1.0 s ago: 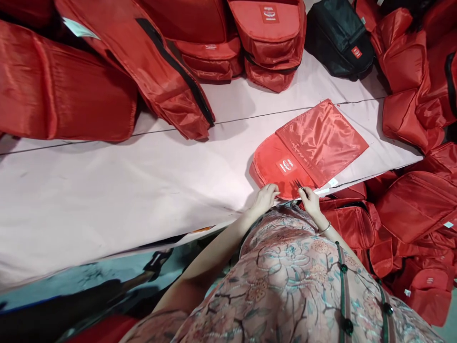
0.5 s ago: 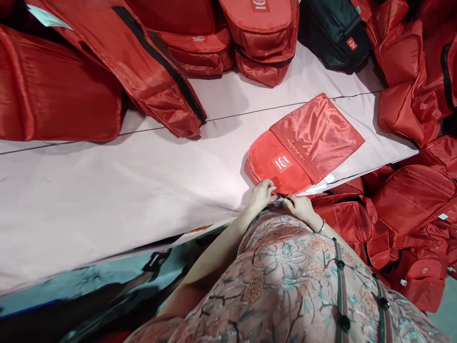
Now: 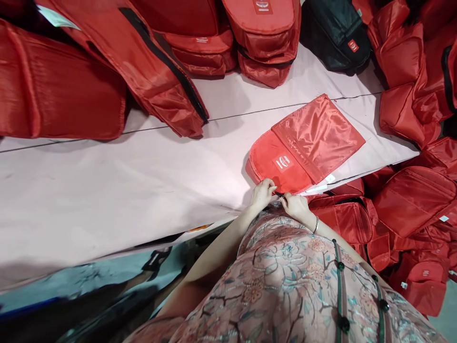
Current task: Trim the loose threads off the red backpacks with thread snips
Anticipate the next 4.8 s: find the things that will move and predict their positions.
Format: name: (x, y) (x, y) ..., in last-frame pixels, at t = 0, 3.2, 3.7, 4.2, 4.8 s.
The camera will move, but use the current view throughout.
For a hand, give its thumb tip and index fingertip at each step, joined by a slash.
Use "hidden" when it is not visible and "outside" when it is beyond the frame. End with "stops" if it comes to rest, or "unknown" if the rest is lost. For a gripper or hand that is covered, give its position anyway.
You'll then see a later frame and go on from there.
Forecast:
black thread snips: (280, 195) (272, 164) (265, 170) (265, 168) (301, 169)
red backpack: (306, 147) (303, 158) stops
left hand: (273, 187)/(274, 187) (256, 166)/(259, 166) (252, 168)/(254, 169) (247, 168)/(249, 170) (289, 178)/(287, 167)
right hand: (281, 199)/(285, 198) (271, 167)/(273, 165) (268, 170)/(268, 170) (269, 169)/(268, 169) (303, 172)/(305, 169)

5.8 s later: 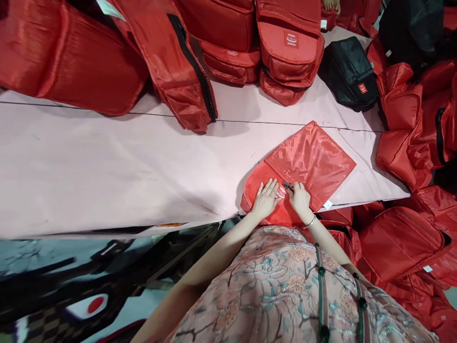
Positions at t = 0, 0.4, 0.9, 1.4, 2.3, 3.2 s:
left hand: (280, 198)/(280, 184) (279, 198)/(280, 184) (279, 198)/(280, 186) (273, 192)/(278, 187) (279, 182)/(278, 183) (274, 185)/(272, 189)
right hand: (289, 190)/(292, 187) (288, 190)/(291, 186) (290, 180)/(291, 185) unknown

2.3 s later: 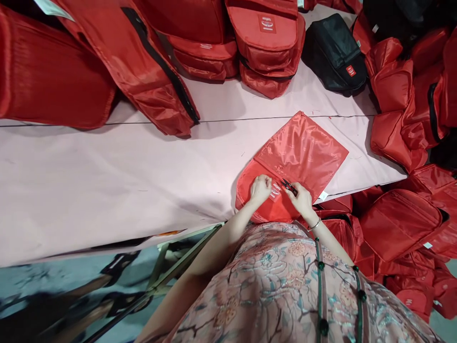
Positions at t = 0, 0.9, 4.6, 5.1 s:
black thread snips: (288, 187) (280, 185) (260, 139) (215, 167)
red backpack: (291, 168) (292, 168) (190, 180) (87, 219)
left hand: (271, 178)/(271, 180) (266, 182)/(264, 186) (192, 223)/(197, 216) (96, 260)/(90, 258)
right hand: (287, 190)/(289, 187) (279, 187)/(282, 186) (251, 143)/(245, 144) (216, 171)/(201, 174)

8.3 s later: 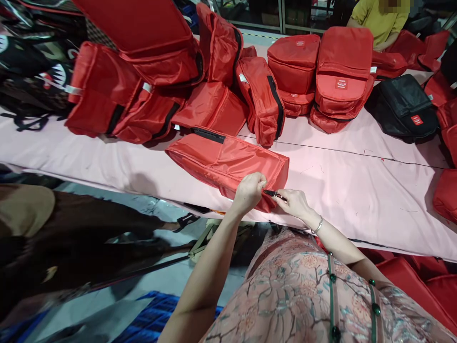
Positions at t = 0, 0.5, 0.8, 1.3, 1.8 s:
black thread snips: (273, 194) (290, 183) (294, 166) stops
left hand: (263, 182)/(264, 186) (273, 169)/(275, 178) (282, 158)/(282, 156) (280, 154)/(279, 157) (280, 156)/(279, 160)
right hand: (274, 197)/(274, 196) (287, 184)/(284, 183) (292, 168)/(293, 170) stops

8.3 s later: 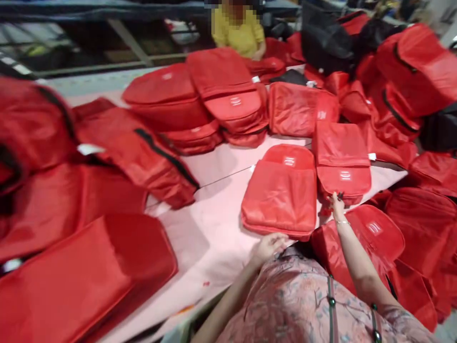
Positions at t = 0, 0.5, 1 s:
black thread snips: (338, 197) (313, 212) (295, 173)
red backpack: (281, 191) (273, 192) (247, 214)
left hand: (282, 234)/(282, 235) (244, 216)/(241, 208) (257, 256)/(260, 257)
right hand: (334, 190)/(330, 195) (303, 217)/(305, 206) (288, 176)/(290, 174)

